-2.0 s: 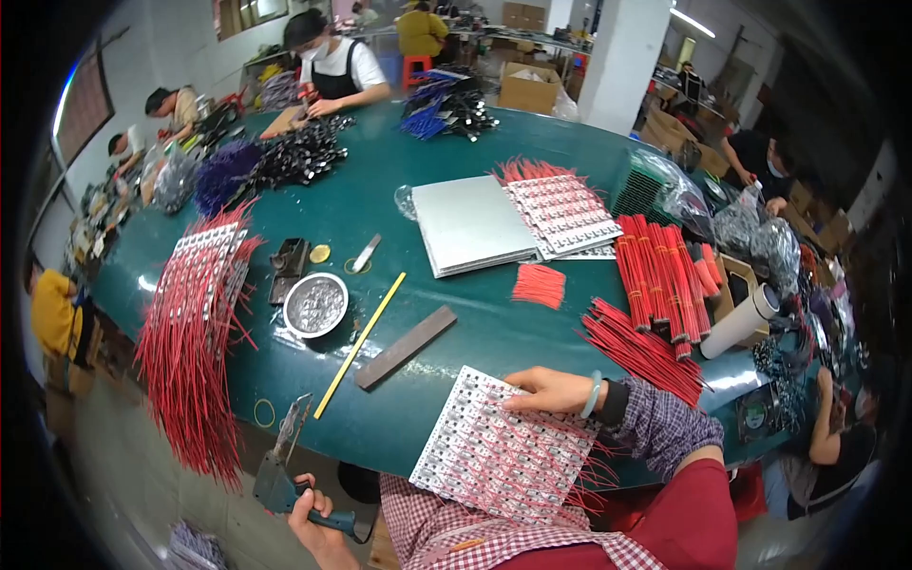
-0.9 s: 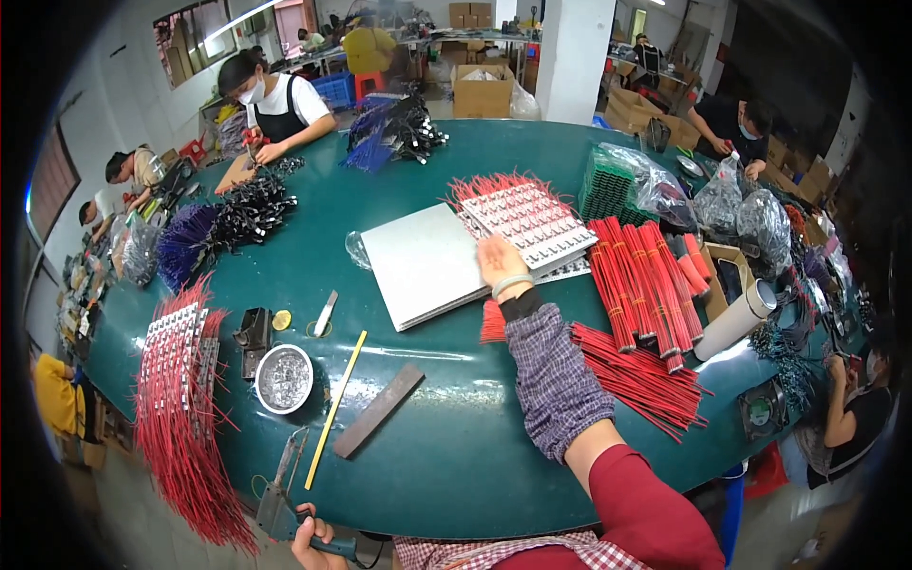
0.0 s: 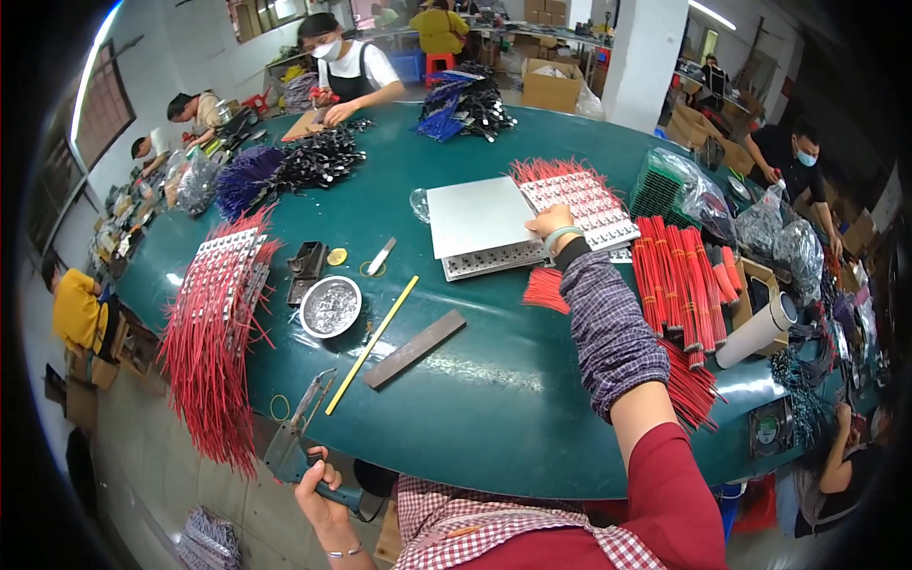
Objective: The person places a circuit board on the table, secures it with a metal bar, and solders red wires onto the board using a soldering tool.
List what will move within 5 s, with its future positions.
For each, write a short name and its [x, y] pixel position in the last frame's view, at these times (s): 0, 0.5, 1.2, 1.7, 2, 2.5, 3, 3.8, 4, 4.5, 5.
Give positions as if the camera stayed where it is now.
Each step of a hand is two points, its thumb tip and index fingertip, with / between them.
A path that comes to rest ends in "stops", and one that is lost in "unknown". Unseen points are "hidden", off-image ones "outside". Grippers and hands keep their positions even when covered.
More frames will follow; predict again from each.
teal soldering gun: [289, 449] [290, 468] [298, 464] [289, 456] [294, 454] [307, 448] [329, 429] [180, 442] [137, 439] [334, 446] [373, 435]
white circuit board panel: [482, 215] [510, 248] [486, 408] [479, 420] [479, 420] [479, 420] [472, 408] [463, 392] stops
dark flat metal bar: [415, 349] [415, 349] [415, 349] [418, 352] [419, 351] [443, 384] [428, 356] stops
left hand: [318, 464]/[313, 448] [322, 482]/[316, 465] [328, 476]/[324, 458] [317, 472]/[313, 456] [323, 469]/[318, 451] [339, 466]/[335, 445] [362, 455]/[360, 429] unknown
right hand: [524, 222]/[537, 223] [567, 298]/[563, 282] [481, 480]/[473, 472] [430, 360]/[407, 345] [435, 354]/[407, 343] [472, 395]/[442, 382] unknown

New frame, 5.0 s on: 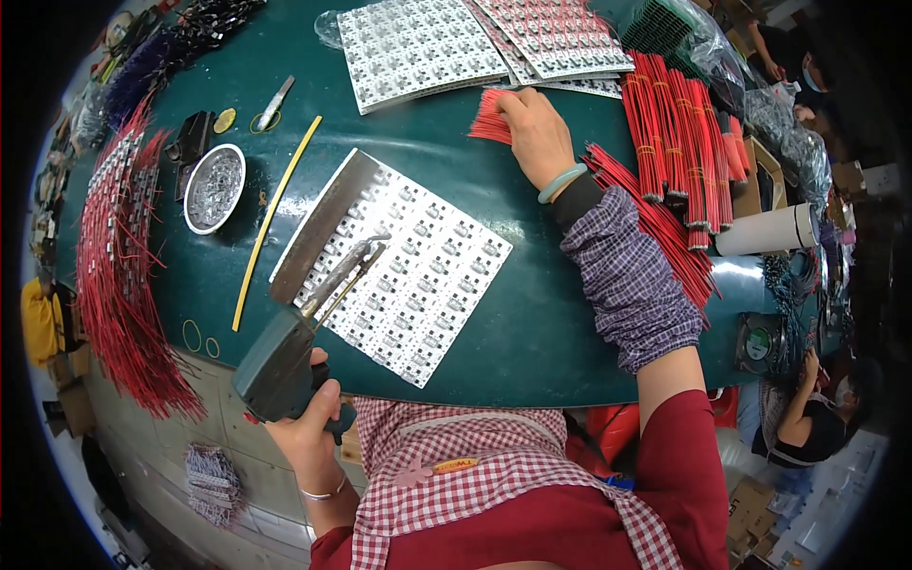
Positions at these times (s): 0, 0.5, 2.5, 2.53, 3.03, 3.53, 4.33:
teal soldering gun: [279, 361] [301, 350] [417, 339] [417, 337] [400, 347] stops
small bunch of short red wires: [502, 111] [512, 151] [507, 268] stops
left hand: [331, 386]/[295, 346] [352, 376]/[324, 340] [431, 359]/[424, 348] [430, 359]/[424, 348] [427, 367]/[419, 361] [426, 366]/[416, 355] [428, 368]/[418, 363]
right hand: [513, 118]/[500, 108] [533, 156]/[522, 150] [525, 284]/[520, 265] [525, 284]/[520, 265] [525, 284]/[522, 265] [524, 293]/[519, 268] [524, 282]/[519, 268]

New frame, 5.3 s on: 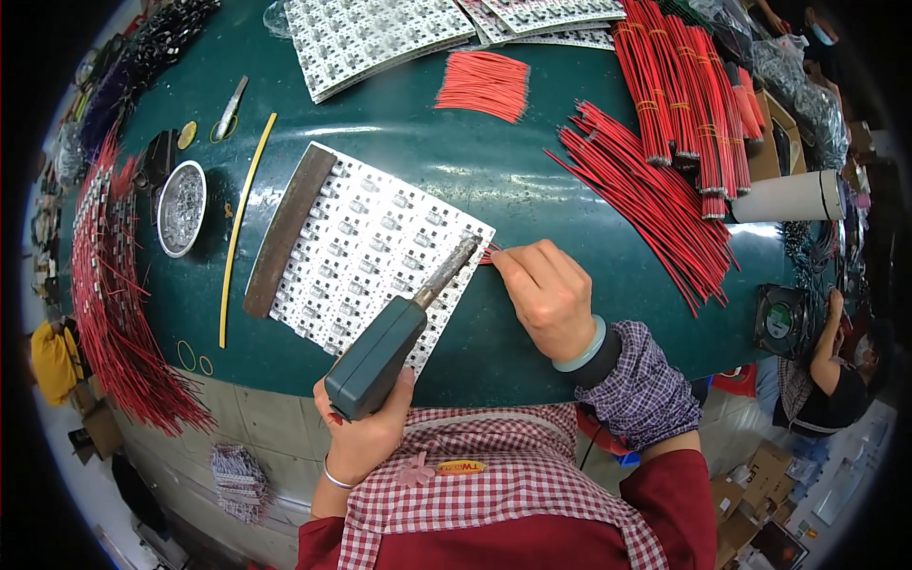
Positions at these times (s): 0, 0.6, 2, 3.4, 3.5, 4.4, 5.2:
teal soldering gun: [379, 353] [392, 349] [387, 361] [388, 370] [381, 376] [375, 384] [365, 393]
left hand: [411, 375]/[399, 366] [412, 369]/[403, 355] [406, 382]/[397, 369] [404, 389]/[396, 378] [401, 393]/[393, 382] [396, 399]/[382, 389] [392, 406]/[379, 394]

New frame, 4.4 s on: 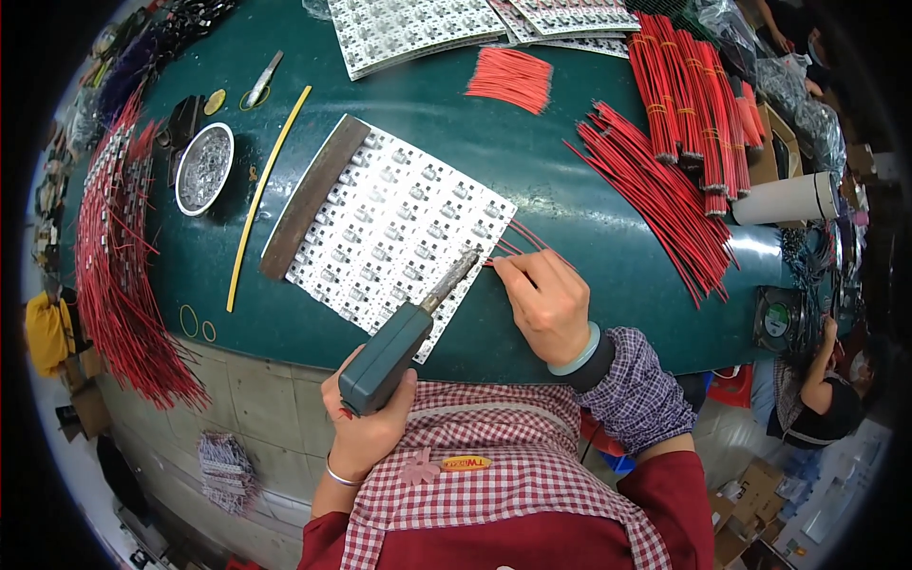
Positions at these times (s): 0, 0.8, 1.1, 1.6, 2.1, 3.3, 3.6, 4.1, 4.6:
teal soldering gun: [388, 355] [376, 363] [375, 366] [387, 363] [394, 360] [380, 373] [385, 375] [370, 384] [375, 382]
left hand: [408, 372]/[395, 360] [403, 379]/[390, 365] [406, 382]/[390, 368] [409, 383]/[395, 368] [410, 377]/[402, 370] [404, 390]/[392, 377] [402, 390]/[395, 380] [395, 395]/[386, 380] [398, 397]/[387, 380]
right hand: [510, 277]/[504, 263] [511, 277]/[503, 263] [502, 283]/[502, 271] [509, 280]/[501, 268] [505, 281]/[499, 270] [499, 298]/[494, 285] [498, 302]/[493, 287] stops

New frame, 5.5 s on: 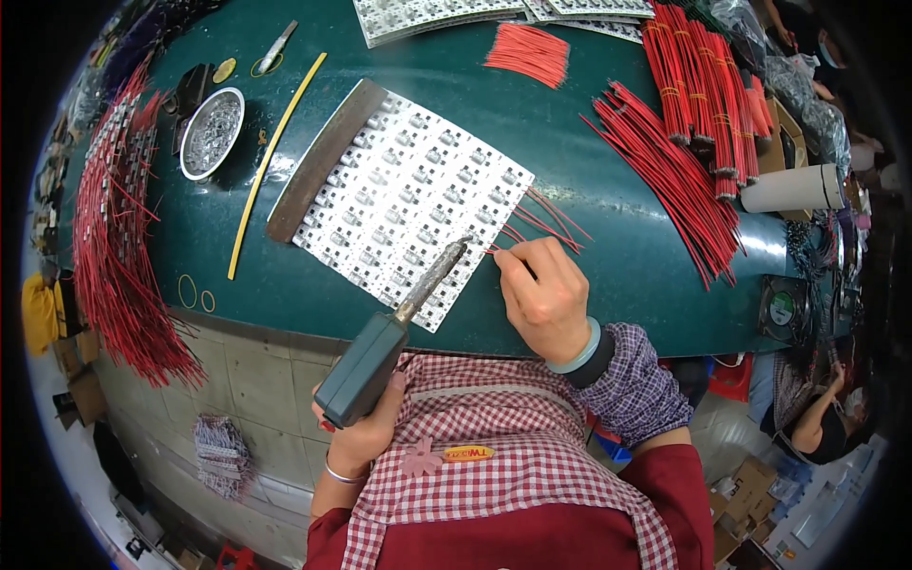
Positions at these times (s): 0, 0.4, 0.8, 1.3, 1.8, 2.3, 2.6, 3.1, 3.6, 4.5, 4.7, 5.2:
teal soldering gun: [365, 365] [377, 365] [382, 369] [367, 369] [365, 344] [333, 317] [332, 316] [331, 322] [333, 320] [317, 320] [311, 320] [288, 271]
small bunch of short red wires: [529, 225] [524, 229] [526, 233] [533, 245] stops
small bunch of short red wires: hidden hidden hidden hidden hidden hidden hidden [490, 59] [502, 76] [532, 105] [551, 117] [513, 203]
left hand: [397, 377]/[384, 356] [403, 380]/[393, 363] [400, 386]/[392, 370] [399, 383]/[385, 361] [398, 359]/[380, 347] [365, 333]/[359, 333] [364, 329]/[352, 322] [364, 339]/[348, 319] [369, 340]/[342, 315] [355, 341]/[320, 308] [360, 342]/[339, 309] [310, 300]/[317, 302]
right hand: [508, 270]/[504, 258] [503, 279]/[496, 269] [499, 284]/[496, 272] [503, 281]/[499, 271] [543, 110]/[537, 97] [491, 69]/[494, 64] [500, 69]/[500, 61] [495, 68]/[498, 63] [519, 93]/[512, 79] [525, 147]/[531, 147] [532, 159]/[538, 158] [492, 243]/[494, 239]

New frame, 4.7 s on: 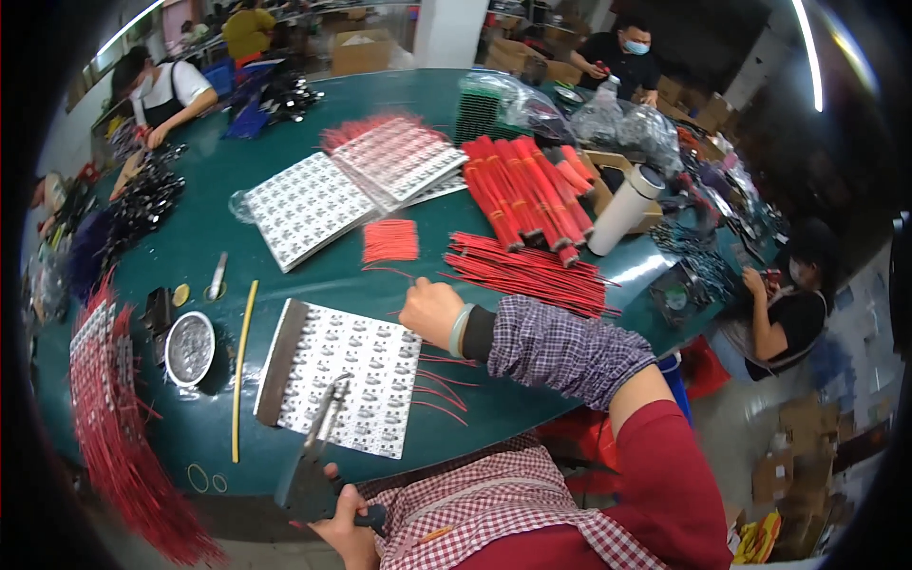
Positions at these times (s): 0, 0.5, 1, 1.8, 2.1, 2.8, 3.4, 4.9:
teal soldering gun: [306, 482] [276, 452] [333, 505] [369, 502] [370, 504] [361, 517] [371, 516] [368, 525]
small bunch of short red wires: [415, 284] [411, 355] [412, 408] [410, 414] [410, 414] [408, 425] stops
left hand: [348, 488]/[324, 470] [300, 471]/[306, 472] [370, 513]/[345, 493] [389, 504]/[377, 498] [388, 507]/[378, 502] [384, 519]/[368, 507] [387, 520]/[379, 513] [388, 527]/[377, 521]
right hand: [415, 319]/[419, 317] [410, 387]/[410, 384] [427, 412]/[417, 405] [432, 418]/[416, 407] [430, 420]/[415, 408] [428, 430]/[413, 417] stops

